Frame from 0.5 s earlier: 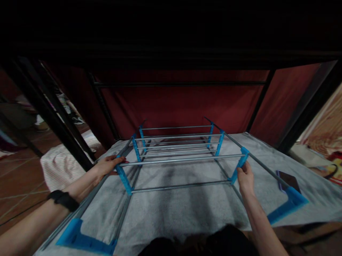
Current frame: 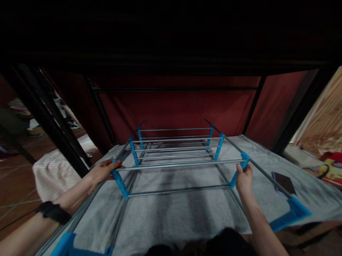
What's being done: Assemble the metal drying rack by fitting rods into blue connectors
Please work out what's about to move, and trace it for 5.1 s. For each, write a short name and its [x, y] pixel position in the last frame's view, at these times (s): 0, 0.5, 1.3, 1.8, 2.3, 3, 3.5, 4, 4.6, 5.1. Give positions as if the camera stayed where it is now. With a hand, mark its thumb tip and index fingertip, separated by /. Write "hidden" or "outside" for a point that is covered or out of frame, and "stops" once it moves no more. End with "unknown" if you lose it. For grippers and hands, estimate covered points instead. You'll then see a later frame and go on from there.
silver metal rod: hidden hidden hidden hidden hidden hidden hidden hidden [98, 173] [118, 180]
right hand: [238, 164]/[240, 162] [235, 159]/[238, 159] [234, 179]/[240, 173] [180, 217]/[173, 215] [182, 221]/[172, 216] [181, 220]/[171, 214] [181, 221]/[170, 214] [180, 221]/[170, 213] [180, 218]/[170, 213] [196, 205]/[194, 199]

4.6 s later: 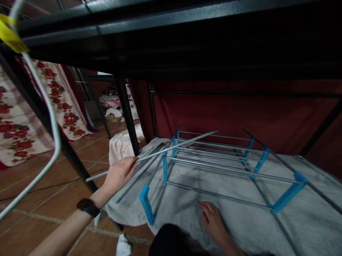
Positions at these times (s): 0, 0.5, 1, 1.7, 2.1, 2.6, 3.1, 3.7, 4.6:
silver metal rod: [155, 154] [173, 163] [196, 190] [200, 204] [202, 195] [212, 189] [209, 182] [213, 182] [215, 184]
left hand: [138, 164]/[137, 163] [167, 169]/[165, 167] [187, 191]/[183, 193] [188, 207]/[199, 205] [189, 194]/[194, 192] [200, 188]/[204, 186] [201, 183]/[207, 182] [208, 182]/[212, 183] [212, 184]/[215, 184]
right hand: [207, 216]/[198, 208] [230, 210]/[226, 204] [250, 215]/[246, 210] [255, 209]/[257, 208] unknown

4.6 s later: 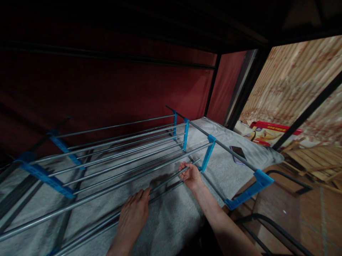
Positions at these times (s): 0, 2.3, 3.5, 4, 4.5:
metal drying rack with blue connectors: [140, 162] [140, 162] [139, 167] [135, 167] [135, 168]
silver metal rod: [150, 191] [157, 187] [150, 192] [148, 193] hidden
left hand: [146, 197]/[151, 191] [156, 195]/[163, 181] outside/[10, 255] outside outside

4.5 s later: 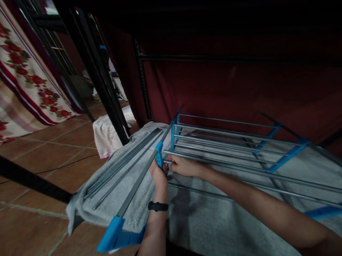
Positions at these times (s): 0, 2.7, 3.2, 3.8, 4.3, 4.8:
silver metal rod: hidden [226, 178] [230, 176] [236, 177] [233, 176] [230, 174]
left hand: [153, 156]/[160, 165] [153, 160]/[157, 158] unknown

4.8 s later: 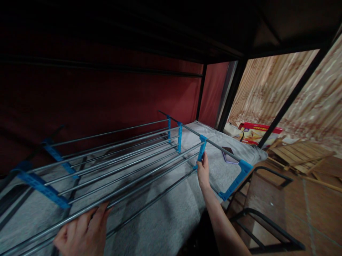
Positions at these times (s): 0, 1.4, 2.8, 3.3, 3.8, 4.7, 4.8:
metal drying rack with blue connectors: [136, 164] [137, 164] [137, 164] [138, 164] [137, 165] [132, 171] [133, 171]
silver metal rod: [142, 186] [142, 188] hidden hidden hidden [137, 192] [132, 194]
right hand: [198, 162]/[204, 151] [199, 157]/[200, 150] [197, 157]/[198, 151] [197, 156]/[198, 152] [197, 157]/[198, 151] [195, 164]/[198, 163] [196, 165]/[199, 164]

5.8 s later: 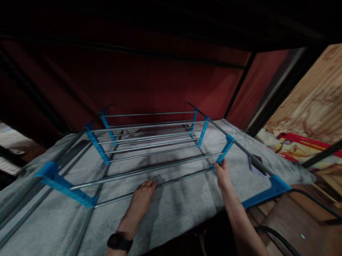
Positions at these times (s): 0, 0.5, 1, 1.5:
right hand: [215, 163]/[218, 159] [217, 167]/[216, 164] [216, 169]/[216, 169] [173, 186]/[167, 184]

